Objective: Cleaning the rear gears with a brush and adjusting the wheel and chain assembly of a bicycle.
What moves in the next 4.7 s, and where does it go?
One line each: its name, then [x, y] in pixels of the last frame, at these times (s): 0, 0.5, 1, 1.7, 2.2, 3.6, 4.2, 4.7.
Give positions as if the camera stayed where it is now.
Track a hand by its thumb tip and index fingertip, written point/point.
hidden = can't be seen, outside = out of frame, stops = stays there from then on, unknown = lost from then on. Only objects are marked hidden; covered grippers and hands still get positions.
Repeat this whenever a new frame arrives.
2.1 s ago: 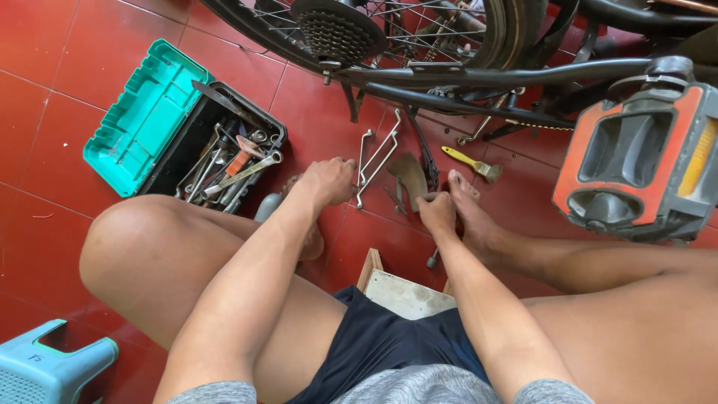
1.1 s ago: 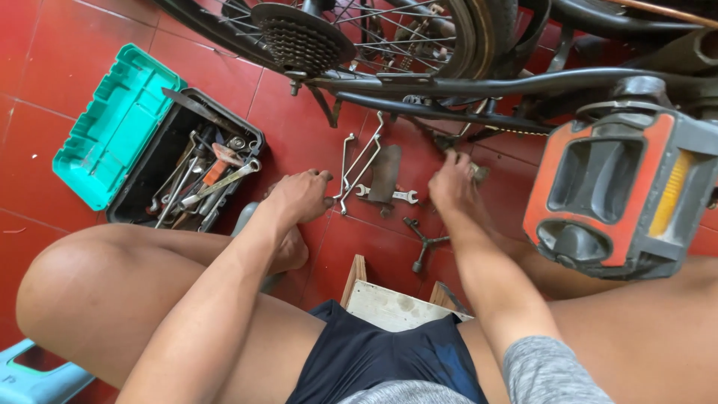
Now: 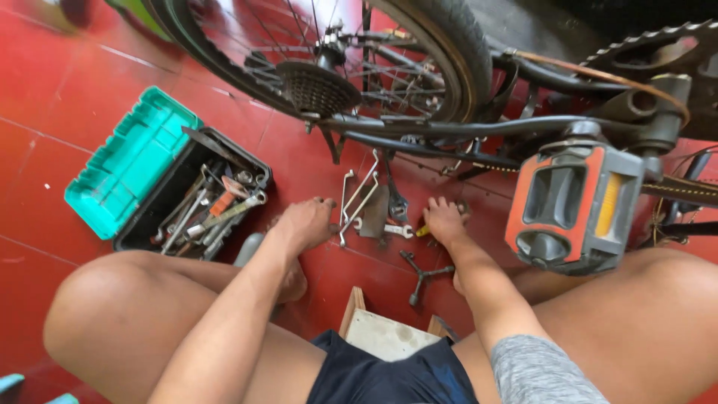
yellow-handled brush: [432, 227] [408, 225] hidden [326, 9] [276, 33] [168, 26] hidden hidden
black rear gear cassette: [317, 91] [317, 91] [333, 92] [328, 109] [336, 121] [329, 108] stops
left hand: [337, 228]/[329, 205] [368, 177]/[365, 171] [324, 88]/[316, 71] [310, 87]/[315, 78] [299, 101]/[299, 107] [301, 77]/[274, 71] [300, 82]/[284, 92] [292, 85]/[292, 101]
right hand: [429, 216]/[433, 215] [339, 224]/[343, 219] [334, 179]/[328, 169] [328, 139]/[324, 133] [326, 147]/[317, 147] [340, 133]/[343, 119] [349, 133]/[344, 135] [346, 148]/[332, 145]

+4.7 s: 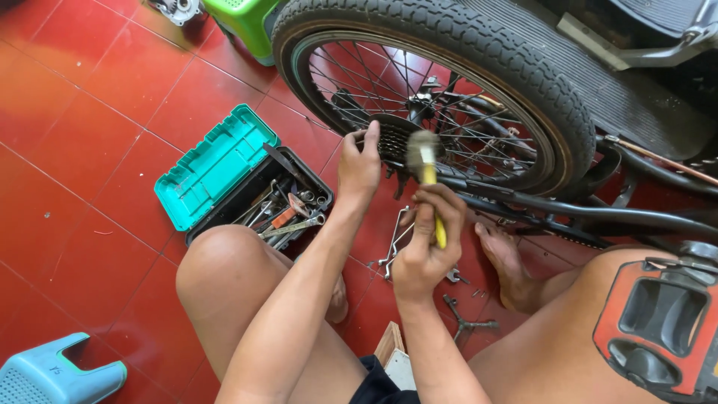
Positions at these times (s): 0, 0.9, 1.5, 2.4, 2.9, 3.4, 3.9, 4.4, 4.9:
yellow-handled brush: [430, 185] [419, 182] [415, 184] [430, 191] [431, 183] [429, 182] [424, 184] [432, 179] [428, 184]
left hand: [376, 124]/[369, 136] [388, 120]/[366, 120] [379, 122]/[365, 123] [392, 123]/[370, 122] [392, 125]/[371, 125] [382, 123]/[371, 128] [381, 124]/[372, 130] stops
right hand: [432, 203]/[416, 197] [435, 199]/[414, 195] [415, 197]/[410, 192] [438, 195]/[430, 192] [445, 188]/[438, 185] [446, 183]/[436, 183] [442, 185]/[425, 186] [443, 185]/[429, 184] [442, 189]/[426, 189]

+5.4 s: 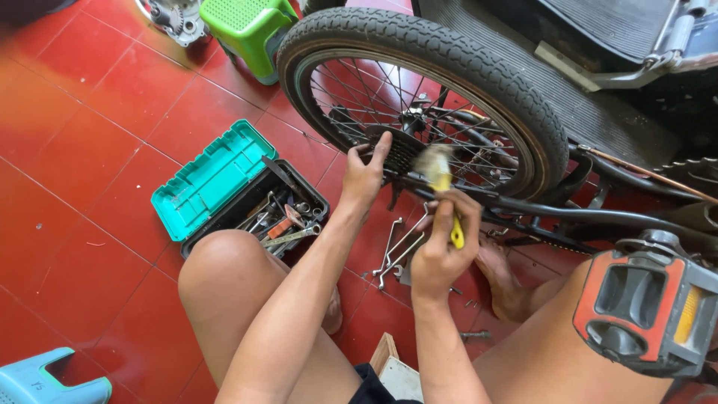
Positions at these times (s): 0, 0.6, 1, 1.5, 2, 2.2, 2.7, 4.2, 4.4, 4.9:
yellow-handled brush: [444, 193] [431, 192] [420, 188] [426, 190] [434, 192] [429, 193] [416, 190] [430, 189] [423, 186] [446, 194]
right hand: [452, 200]/[437, 199] [439, 200]/[425, 197] [434, 196]/[420, 195] [439, 200]/[425, 199] [447, 199]/[432, 199] [450, 201]/[434, 200] [434, 202]/[414, 206] [437, 194]/[432, 193] [428, 195]/[424, 193] [457, 197]/[452, 197]

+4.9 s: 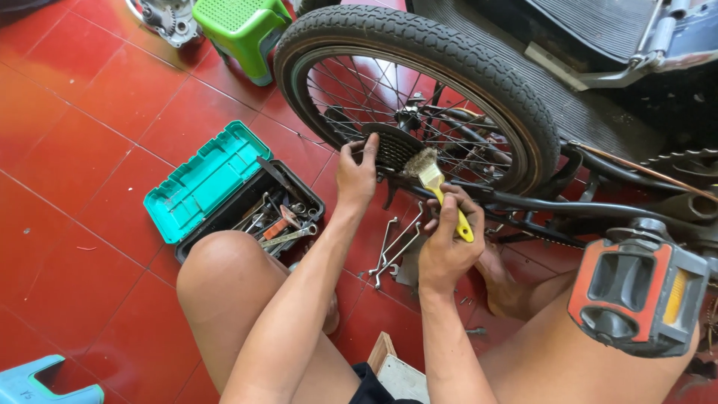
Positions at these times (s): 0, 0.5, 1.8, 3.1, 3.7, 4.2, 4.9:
yellow-handled brush: [440, 193] [395, 189] [416, 192] [417, 189] [433, 188] [446, 188] [431, 189]
left hand: [377, 137]/[366, 146] [378, 136]/[368, 145] [394, 137]/[365, 135] [379, 131]/[373, 149] [382, 132]/[373, 150] [379, 131]/[373, 152] [390, 135]/[369, 147]
right hand: [451, 195]/[446, 196] [395, 205]/[383, 202] [428, 204]/[413, 203] [433, 197]/[420, 199] [450, 196]/[437, 197] [452, 194]/[444, 195] [434, 196]/[424, 201]

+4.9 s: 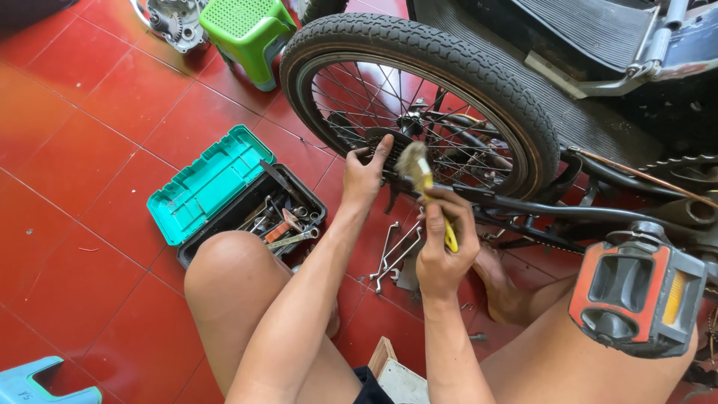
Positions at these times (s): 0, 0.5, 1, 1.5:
yellow-handled brush: [430, 194] [410, 194] [414, 201] [433, 188]
right hand: [433, 201]/[423, 206] [401, 204]/[398, 204] [417, 205]/[416, 199] [435, 201]/[432, 196]

